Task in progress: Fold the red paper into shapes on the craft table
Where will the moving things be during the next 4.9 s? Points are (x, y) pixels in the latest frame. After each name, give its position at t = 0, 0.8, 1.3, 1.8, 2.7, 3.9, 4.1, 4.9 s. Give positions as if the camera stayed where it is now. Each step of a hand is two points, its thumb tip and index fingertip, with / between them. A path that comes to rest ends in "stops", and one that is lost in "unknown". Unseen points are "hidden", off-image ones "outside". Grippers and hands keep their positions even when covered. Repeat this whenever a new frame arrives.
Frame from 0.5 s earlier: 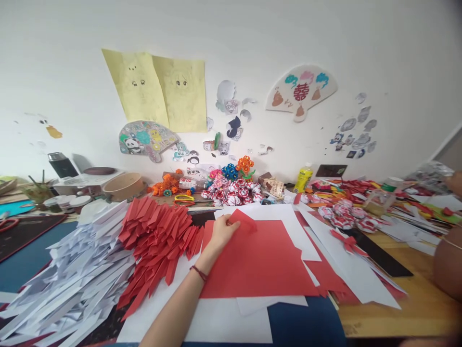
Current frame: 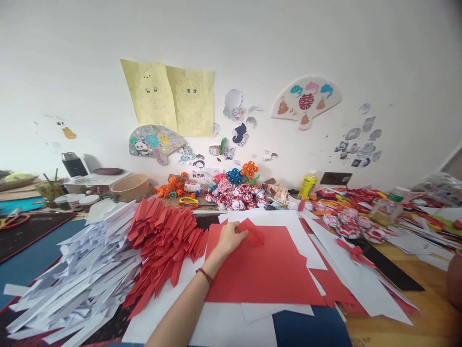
small folded red paper: (250, 231) (250, 229) (249, 227) (248, 243) (249, 247) stops
left hand: (246, 232)/(243, 235) (244, 224)/(240, 231) (242, 217)/(245, 218) (242, 232)/(242, 235) (242, 234)/(245, 235) (243, 238)/(246, 233) (242, 238)/(246, 233) (240, 242)/(244, 234)

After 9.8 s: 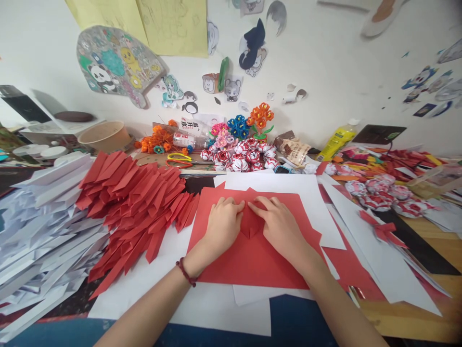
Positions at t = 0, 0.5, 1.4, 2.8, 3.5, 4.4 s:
left hand: (239, 211)/(245, 208) (239, 212)/(246, 213) (241, 208)/(238, 217) (236, 213)/(241, 215) (242, 213)/(244, 214) (239, 216)/(245, 214)

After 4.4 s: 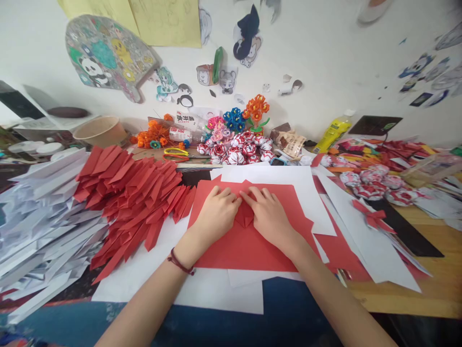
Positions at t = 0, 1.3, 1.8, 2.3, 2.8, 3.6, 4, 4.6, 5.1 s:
small folded red paper: (244, 211) (247, 213) (252, 221) (256, 201) (249, 199) (243, 203) (242, 205) stops
left hand: (234, 206)/(240, 204) (235, 196)/(232, 203) (245, 202)/(243, 207) (248, 208)/(242, 211) (240, 198)/(235, 200) (233, 201)/(235, 197) (232, 199)/(237, 198) (234, 201)/(238, 204) (235, 206)/(232, 208)
right hand: (259, 208)/(242, 193) (263, 201)/(253, 207) (252, 200)/(250, 203) (269, 185)/(267, 187) (259, 195)/(262, 198) (256, 202)/(253, 200) (256, 201)/(249, 201) (257, 201)/(248, 204) (257, 204)/(254, 211)

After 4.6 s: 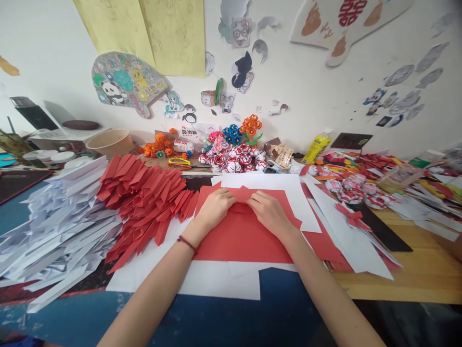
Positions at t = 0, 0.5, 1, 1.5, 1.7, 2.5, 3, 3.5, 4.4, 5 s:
small folded red paper: (241, 207) (243, 209) (242, 208) (242, 208) (243, 208) (239, 209) (253, 190) (245, 205) stops
left hand: (233, 203)/(237, 206) (234, 208)/(232, 209) (234, 209)/(233, 210) (230, 210)/(237, 207) (234, 205)/(237, 204) (237, 201)/(236, 203) (248, 202)/(245, 201) (236, 207)/(229, 210) (233, 202)/(236, 203) (239, 208)/(235, 207)
right hand: (254, 203)/(246, 206) (253, 205)/(251, 212) (258, 208)/(249, 212) (262, 210)/(247, 206) (260, 207)/(247, 206) (250, 205)/(252, 209) (254, 196)/(251, 197) (254, 199)/(255, 201) (255, 206)/(252, 206) (255, 206)/(247, 205)

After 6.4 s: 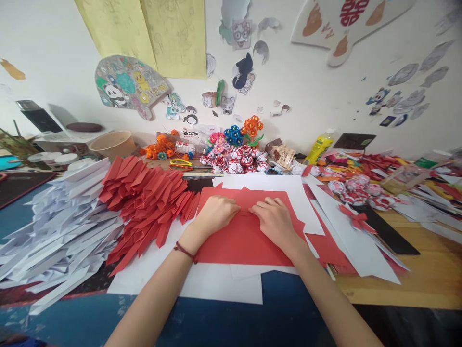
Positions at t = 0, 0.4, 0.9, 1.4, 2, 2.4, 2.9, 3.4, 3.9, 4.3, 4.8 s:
small folded red paper: (244, 211) (246, 211) (245, 210) (246, 208) (245, 212) (245, 210) (247, 210) (253, 204) (128, 170) (127, 170) hidden
left hand: (237, 210)/(237, 214) (240, 207)/(239, 209) (240, 209)/(239, 208) (236, 208)/(235, 212) (238, 213)/(233, 216) (242, 210)/(237, 212) (240, 211)/(237, 211) (239, 213)/(241, 209) (124, 166)/(126, 174) (119, 171)/(117, 180) unknown
right hand: (263, 212)/(252, 214) (254, 208)/(252, 209) (253, 210)/(254, 211) (257, 207)/(256, 211) (254, 214)/(253, 210) (255, 209)/(253, 212) (259, 208)/(255, 213) (265, 199)/(259, 201) (274, 191)/(265, 190) (269, 195)/(261, 195) (266, 198)/(258, 199)

